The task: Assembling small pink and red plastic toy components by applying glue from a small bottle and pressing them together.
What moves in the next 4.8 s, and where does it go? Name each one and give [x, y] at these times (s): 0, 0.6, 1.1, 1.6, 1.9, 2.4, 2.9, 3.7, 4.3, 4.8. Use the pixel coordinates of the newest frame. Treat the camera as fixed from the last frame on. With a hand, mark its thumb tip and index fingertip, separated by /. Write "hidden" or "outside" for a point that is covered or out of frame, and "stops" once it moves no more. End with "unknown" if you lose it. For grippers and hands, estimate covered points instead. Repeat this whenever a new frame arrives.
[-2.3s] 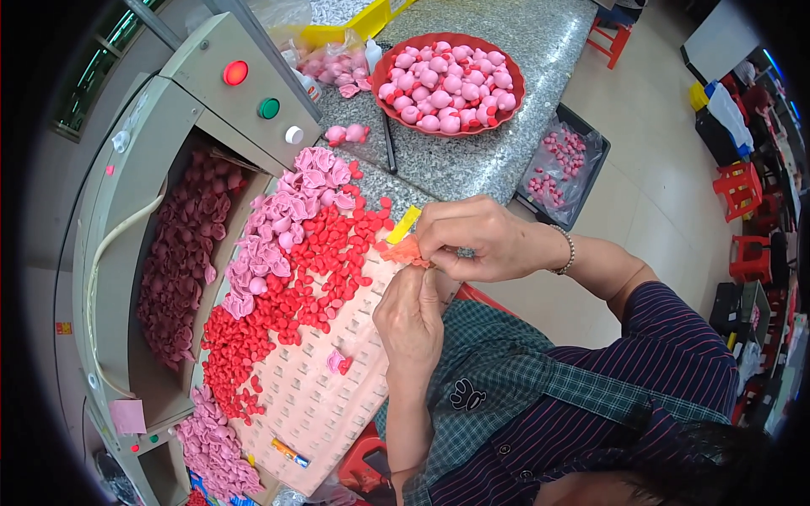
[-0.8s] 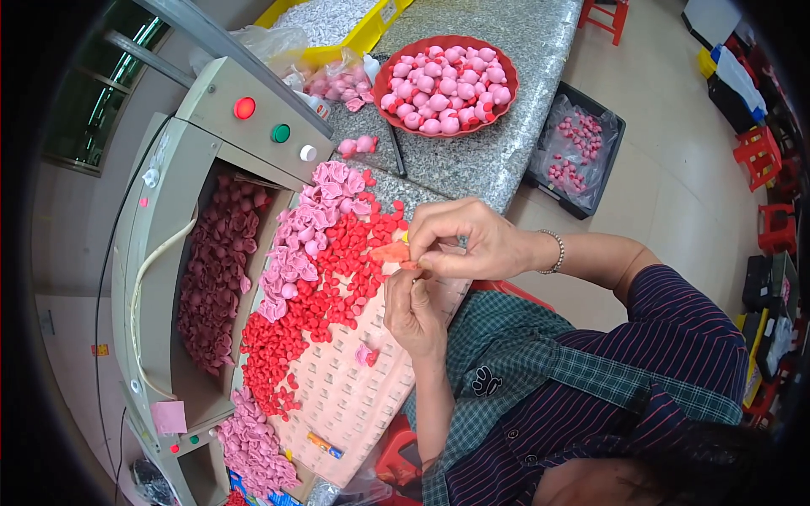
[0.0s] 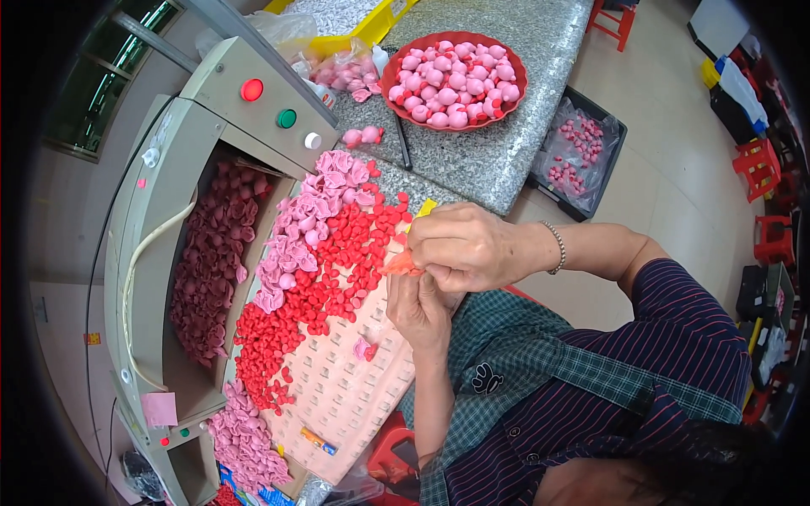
orange cloth scrap: [400, 263] [399, 189] [427, 186] stops
small white glue bottle with yellow tip: hidden hidden hidden [432, 284] [410, 365] [352, 397] [344, 389] [344, 415] [351, 412] [349, 411]
left hand: [425, 268]/[424, 263] [425, 270]/[427, 263] [423, 273]/[422, 261] [440, 278]/[419, 261] [421, 347]/[389, 342] [351, 400]/[336, 391] [337, 401]/[331, 377] [338, 419]/[337, 398] [347, 413]/[342, 404] [342, 414]/[340, 398]
right hand: [435, 267]/[432, 261] [441, 187]/[434, 184] [451, 181]/[447, 177] [456, 186]/[443, 168] [408, 311]/[383, 296] [377, 355]/[347, 342] [379, 368]/[350, 352] [378, 362]/[351, 340] [379, 366]/[350, 346] [375, 365]/[344, 345]

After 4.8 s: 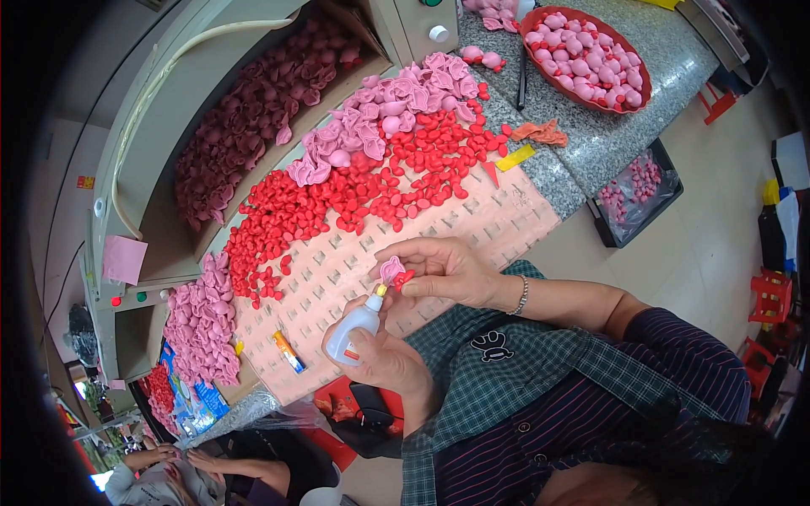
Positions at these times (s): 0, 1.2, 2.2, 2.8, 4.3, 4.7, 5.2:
small white glue bottle with yellow tip: [354, 331] [356, 334] [367, 318] [369, 318] [389, 324] stops
pink toy shell with red piece: [395, 272] [395, 276] [411, 268] stops
left hand: [349, 333]/[346, 313] [350, 335]/[350, 316] [364, 319]/[358, 302] [364, 318]/[361, 303] [378, 332]/[380, 304] [389, 330]/[381, 306] [390, 331]/[381, 308]
right hand: [406, 289]/[378, 253] [406, 287]/[380, 256] [430, 261]/[420, 258] [429, 263]/[423, 261] [473, 264]/[461, 262] [465, 274]/[457, 269] [464, 272]/[462, 269]

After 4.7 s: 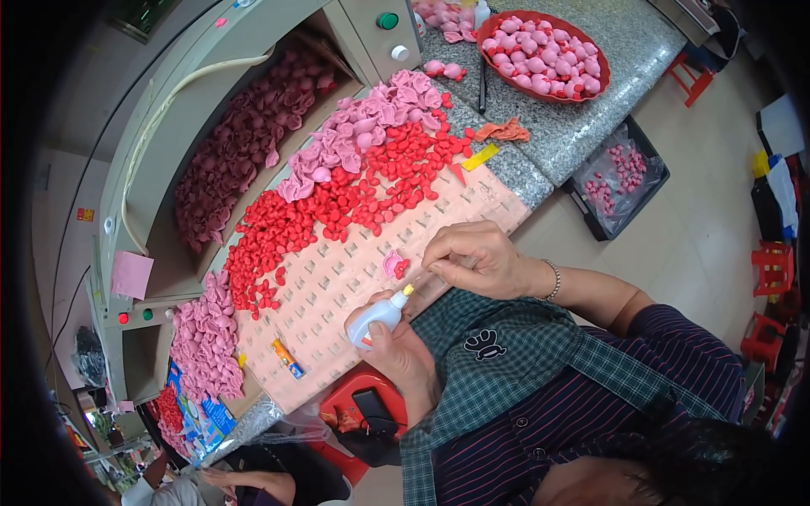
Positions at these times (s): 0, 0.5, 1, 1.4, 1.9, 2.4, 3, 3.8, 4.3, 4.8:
small white glue bottle with yellow tip: [376, 321] [375, 322] [374, 323] [372, 324] [360, 320] [358, 319] [348, 331] [350, 328] stops
pink toy shell with red piece: [396, 266] [396, 266] [396, 266] [396, 266] [396, 266] [396, 266] [396, 271] [398, 284] [392, 277] [391, 279]
left hand: [373, 322]/[367, 304] [373, 323]/[366, 305] [372, 324]/[365, 306] [370, 324]/[365, 306] [340, 326]/[349, 304] [342, 325]/[350, 306] [328, 334]/[340, 316] [331, 333]/[341, 314] [340, 337]/[353, 309] [343, 328]/[354, 306]
right hand: [438, 265]/[429, 262] [437, 264]/[434, 261] [437, 264]/[435, 264] [443, 261]/[439, 261] [485, 188]/[490, 198] [442, 242]/[434, 229] [411, 277]/[384, 256] [409, 300]/[384, 273] [404, 290]/[376, 264] [404, 290]/[378, 263]

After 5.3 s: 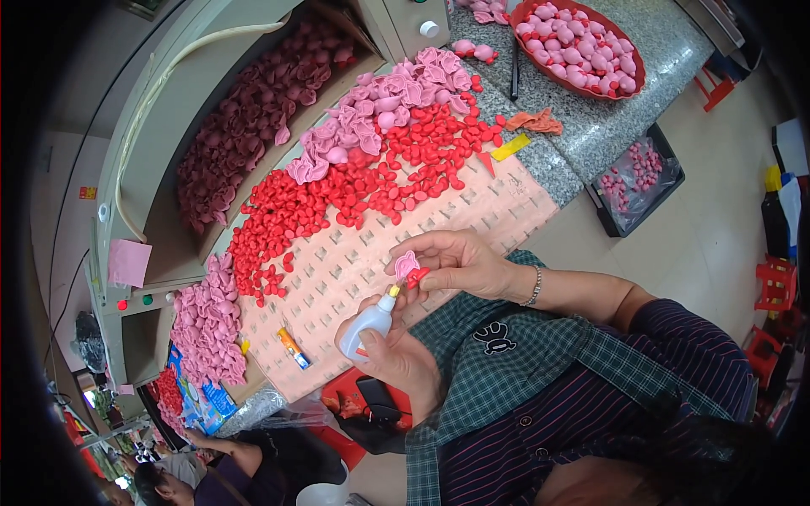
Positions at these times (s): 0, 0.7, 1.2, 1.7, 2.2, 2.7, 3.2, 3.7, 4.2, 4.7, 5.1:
small white glue bottle with yellow tip: [367, 329] [368, 330] [368, 331] [369, 329] [373, 331] [377, 332] [391, 334] [398, 335] [394, 335] [386, 337] [366, 331]
left hand: [358, 332]/[362, 310] [364, 332]/[360, 311] [367, 332]/[360, 316] [369, 328]/[360, 316] [374, 325]/[362, 317] [384, 325]/[364, 320] [402, 325]/[374, 325] [410, 324]/[379, 327] [406, 323]/[375, 325] [396, 325]/[369, 326] [369, 326]/[355, 318]

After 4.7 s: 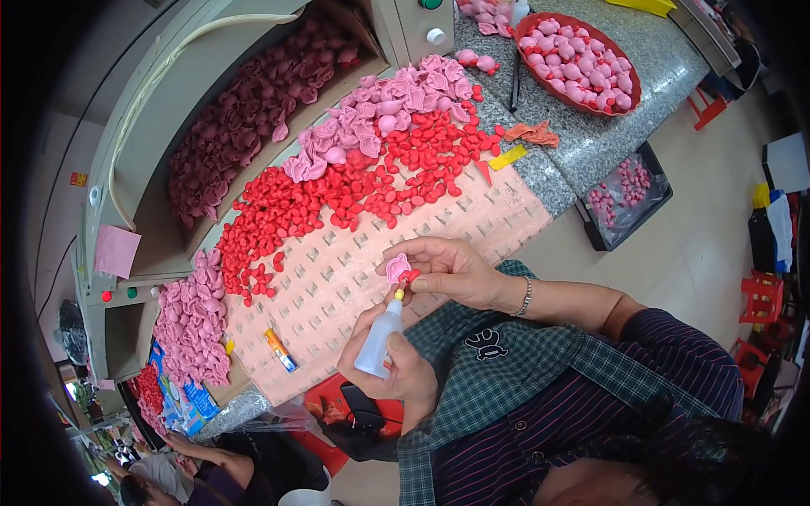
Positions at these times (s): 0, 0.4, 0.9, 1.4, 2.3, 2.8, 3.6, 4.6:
small white glue bottle with yellow tip: [380, 340] [358, 334] [360, 331] [360, 330] [357, 335] [359, 332] [354, 332] [352, 333]
left hand: [390, 329]/[362, 330] [362, 329]/[347, 321] [363, 327]/[347, 320] [361, 331]/[343, 313] [357, 332]/[347, 318] [356, 332]/[345, 313] [353, 326]/[346, 320] [347, 327]/[340, 320]

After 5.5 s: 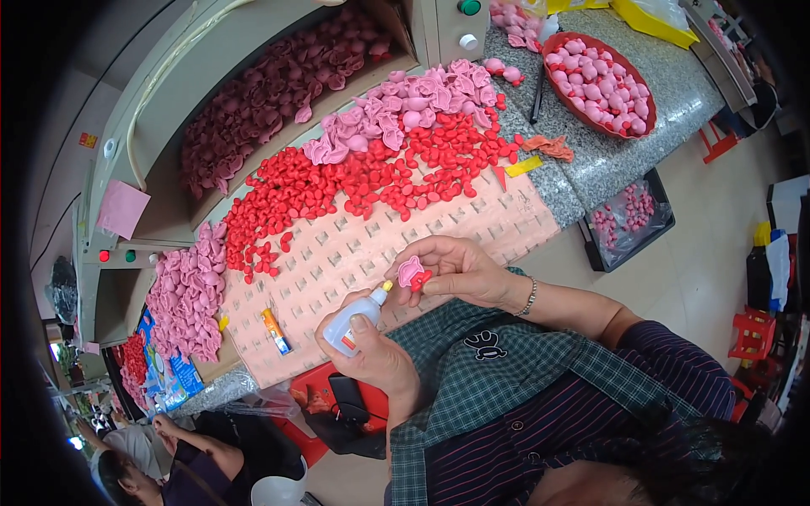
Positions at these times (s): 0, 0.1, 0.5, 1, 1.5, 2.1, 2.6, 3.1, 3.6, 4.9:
pink toy shell with red piece: [413, 273] [413, 273] [412, 271] [412, 274] [413, 272] [411, 276] [413, 259] stops
left hand: [351, 315]/[344, 310] [352, 315]/[343, 311] [352, 320]/[341, 315] [359, 322]/[344, 319] [363, 321]/[343, 321] [366, 316]/[348, 316] [357, 336]/[342, 324] [357, 334]/[340, 326] [363, 323]/[346, 315] [372, 317]/[352, 313]
right hand: [426, 288]/[399, 257] [426, 288]/[399, 257] [425, 288]/[400, 256] [426, 290]/[400, 258] [426, 287]/[401, 257] [425, 288]/[396, 264] [422, 279]/[403, 244] [421, 275]/[405, 241] stops

